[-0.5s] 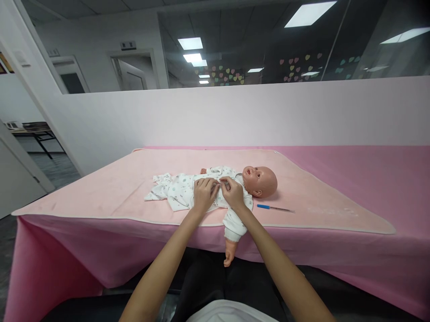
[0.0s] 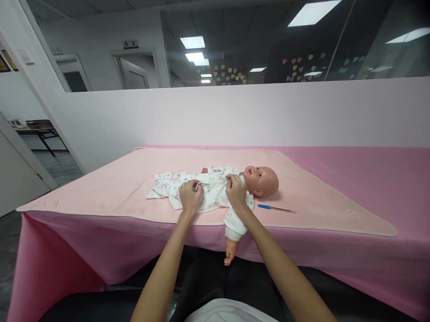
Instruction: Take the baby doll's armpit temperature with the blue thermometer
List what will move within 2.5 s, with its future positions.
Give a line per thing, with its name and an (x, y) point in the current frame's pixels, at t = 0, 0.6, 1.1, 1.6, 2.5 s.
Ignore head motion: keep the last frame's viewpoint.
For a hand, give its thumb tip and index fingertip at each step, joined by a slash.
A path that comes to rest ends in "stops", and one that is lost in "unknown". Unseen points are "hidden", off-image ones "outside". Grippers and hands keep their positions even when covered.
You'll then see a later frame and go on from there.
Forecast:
left hand: (200, 185)/(202, 185) (198, 188)/(205, 187) (207, 188)/(209, 186) (206, 189)/(210, 187) (210, 192)/(209, 195)
right hand: (231, 181)/(225, 178) (211, 187)/(212, 187) stops

